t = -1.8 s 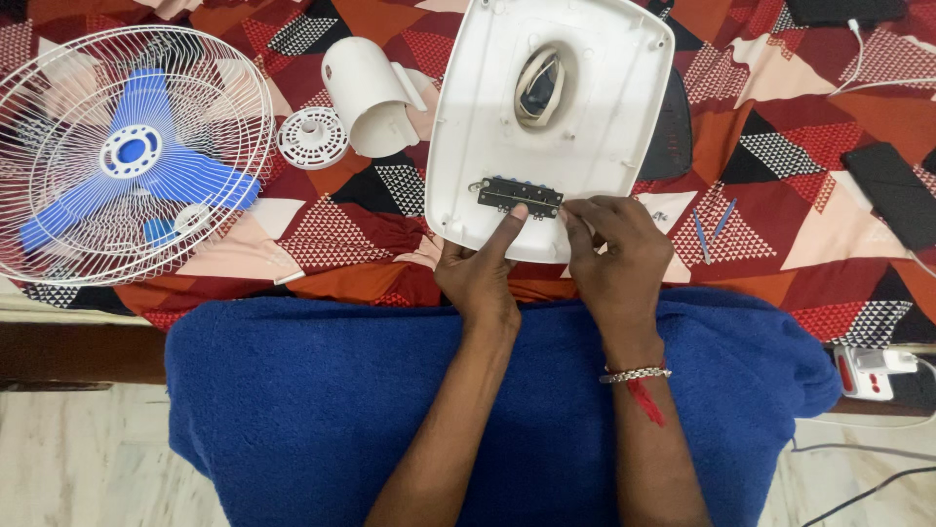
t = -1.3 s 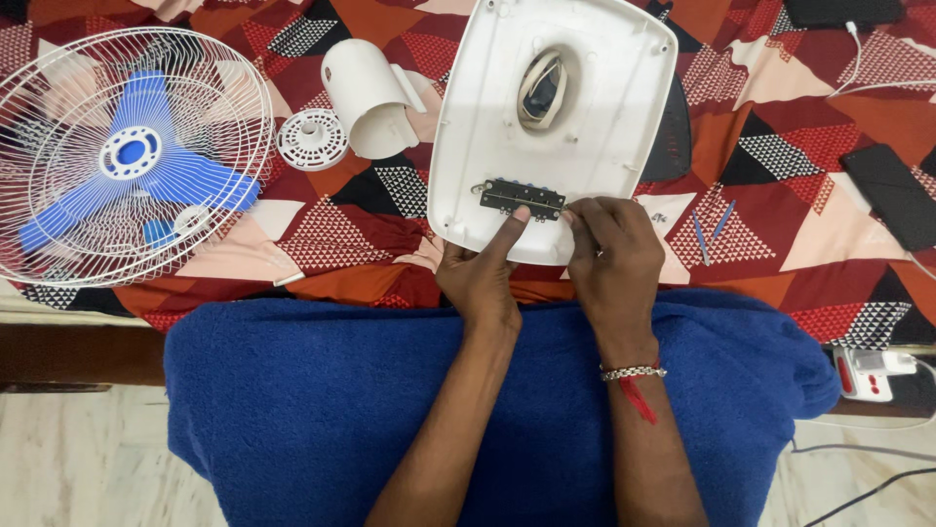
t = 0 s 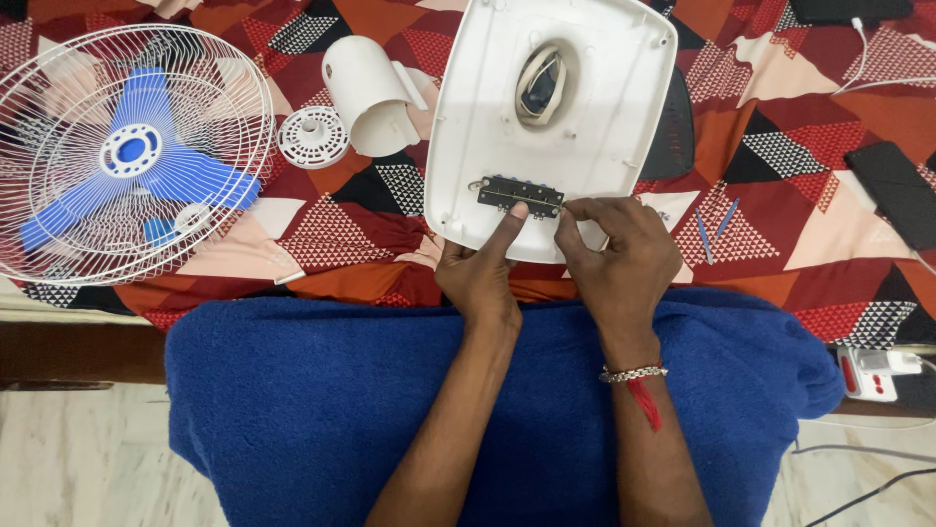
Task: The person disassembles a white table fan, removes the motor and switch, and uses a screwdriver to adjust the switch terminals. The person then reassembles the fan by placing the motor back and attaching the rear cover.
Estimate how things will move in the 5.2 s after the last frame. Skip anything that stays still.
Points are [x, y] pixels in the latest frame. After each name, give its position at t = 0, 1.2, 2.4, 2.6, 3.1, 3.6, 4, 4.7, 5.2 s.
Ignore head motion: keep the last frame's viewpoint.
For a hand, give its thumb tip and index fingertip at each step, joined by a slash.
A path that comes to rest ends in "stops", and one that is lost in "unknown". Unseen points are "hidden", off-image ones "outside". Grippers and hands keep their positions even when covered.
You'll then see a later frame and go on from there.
small blue screwdriver: [703, 237] [703, 237] [703, 237] [703, 237] [703, 237] [705, 225] [669, 198] [584, 219] [581, 229]
right hand: [567, 216]/[574, 208] [568, 209]/[669, 156] [570, 213]/[623, 203] [634, 197]/[703, 194] [708, 253]/[727, 246] [709, 243]/[715, 245] [656, 235]/[669, 195] [590, 216]/[606, 221] [581, 234]/[590, 234]

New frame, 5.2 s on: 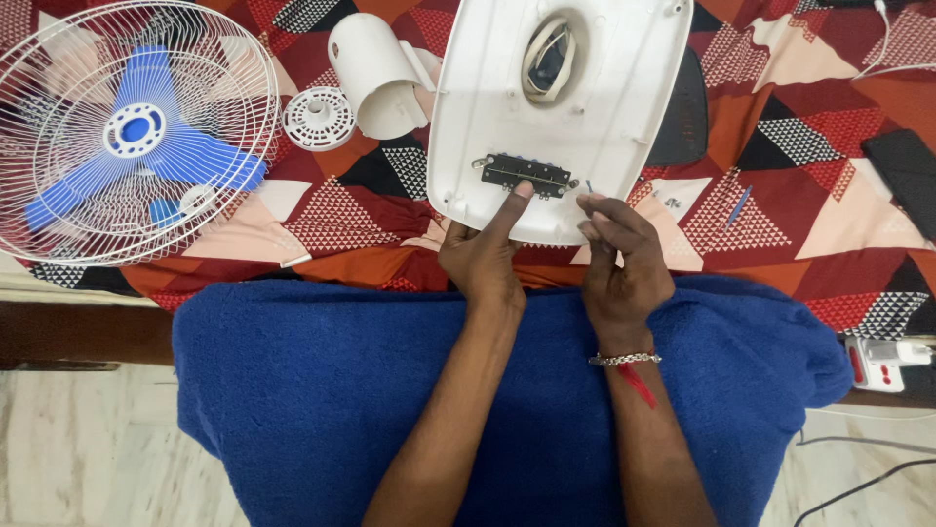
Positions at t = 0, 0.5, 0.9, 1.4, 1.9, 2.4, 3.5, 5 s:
small blue screwdriver: [597, 205] [599, 215] [604, 224] [596, 225] [590, 225] [568, 218] [561, 213] [553, 214]
right hand: [590, 220]/[599, 220] [597, 213]/[598, 204] [603, 217]/[622, 211] [597, 217]/[612, 209] [594, 214]/[604, 214] [595, 209]/[594, 202] [602, 200]/[612, 189] [582, 220]/[592, 204]

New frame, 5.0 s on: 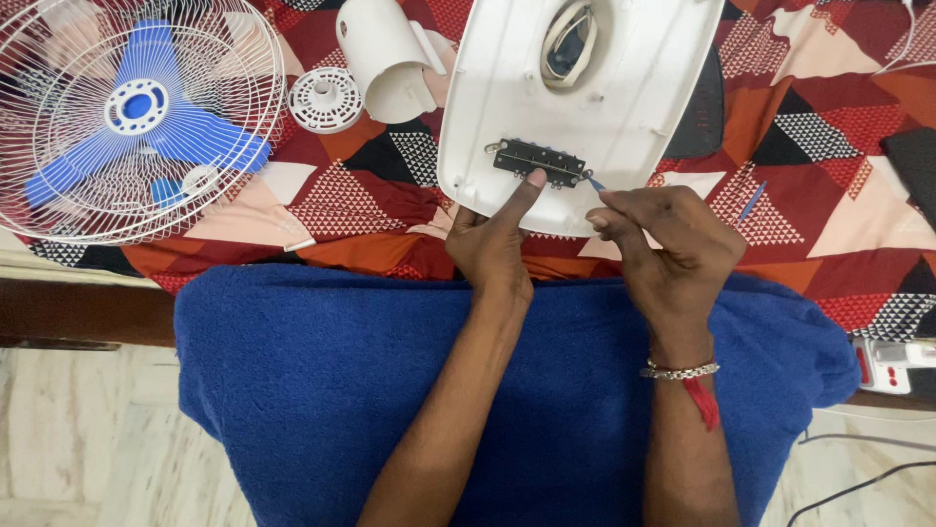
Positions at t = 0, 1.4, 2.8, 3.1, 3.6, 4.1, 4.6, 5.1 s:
white plastic fan base: [573, 101] [578, 102] [584, 104] [584, 104] [583, 104] [585, 103] [586, 103] [596, 108]
small blue screwdriver: [603, 192] [604, 192] hidden [626, 211] [615, 200] stops
left hand: [536, 178]/[508, 170] [542, 180]/[506, 164] [545, 181]/[512, 168] [546, 180]/[513, 170] [544, 182]/[512, 168] [548, 181]/[519, 171] [547, 180]/[514, 168] [557, 189]/[518, 166]
right hand: [597, 208]/[609, 192] [607, 185]/[618, 209] [591, 205]/[595, 194] [611, 204]/[625, 204] [614, 203]/[628, 200] [619, 199]/[632, 202] [616, 201]/[621, 191] [622, 196]/[618, 200]

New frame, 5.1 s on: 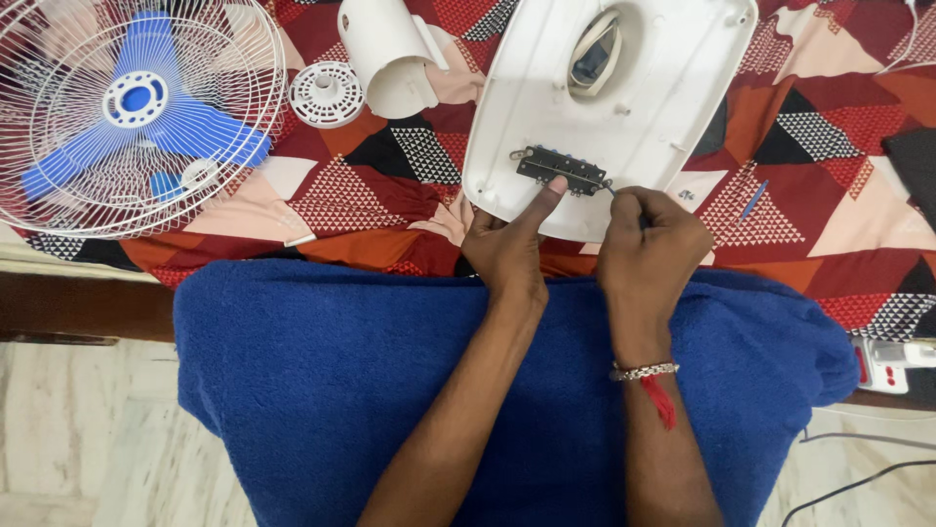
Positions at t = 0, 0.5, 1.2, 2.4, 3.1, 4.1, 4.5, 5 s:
small blue screwdriver: [622, 201] [626, 202] [624, 215] [623, 211] [632, 222] [612, 210] [618, 220] [620, 216]
right hand: [626, 195]/[622, 198] [635, 203]/[626, 193] [609, 203]/[621, 201] [617, 202]/[618, 227] [631, 198]/[619, 219] [615, 207]/[618, 207] [606, 212]/[623, 219] [613, 212]/[628, 219]

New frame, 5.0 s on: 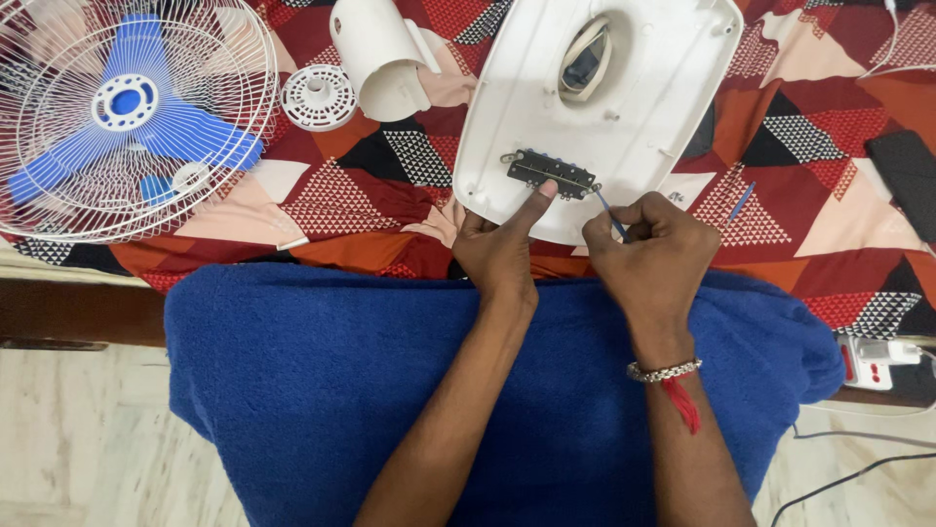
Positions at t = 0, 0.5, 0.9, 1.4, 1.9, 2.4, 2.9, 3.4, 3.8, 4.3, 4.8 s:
small blue screwdriver: [613, 217] [613, 217] [616, 217] [611, 215] [603, 197] [605, 201] [608, 206] [611, 213] [613, 216] [610, 208] [610, 203]

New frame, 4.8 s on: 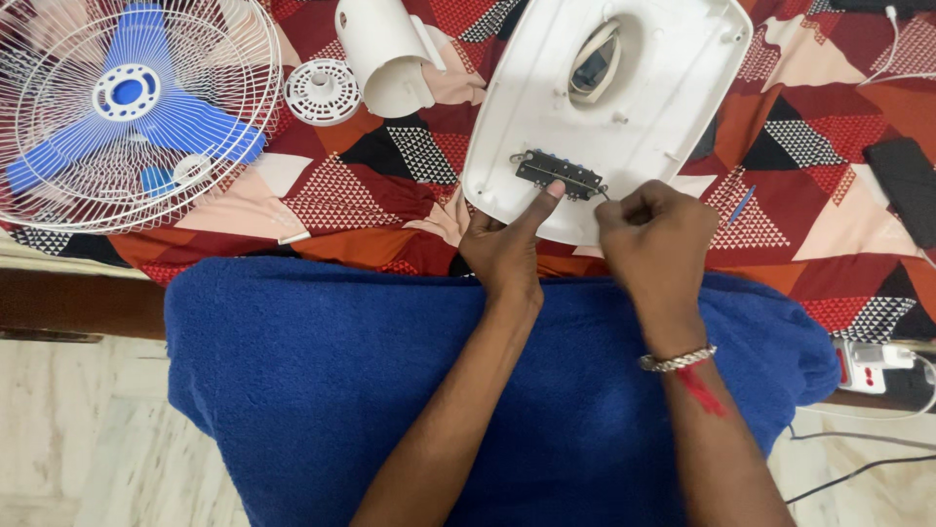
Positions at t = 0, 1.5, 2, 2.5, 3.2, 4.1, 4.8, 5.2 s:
right hand: [613, 201]/[625, 211] [622, 203]/[614, 209] [610, 212]/[611, 199] [614, 214]/[618, 208] [604, 207]/[625, 213] [615, 208]/[632, 201] [603, 200]/[620, 210] [607, 215]/[620, 217]

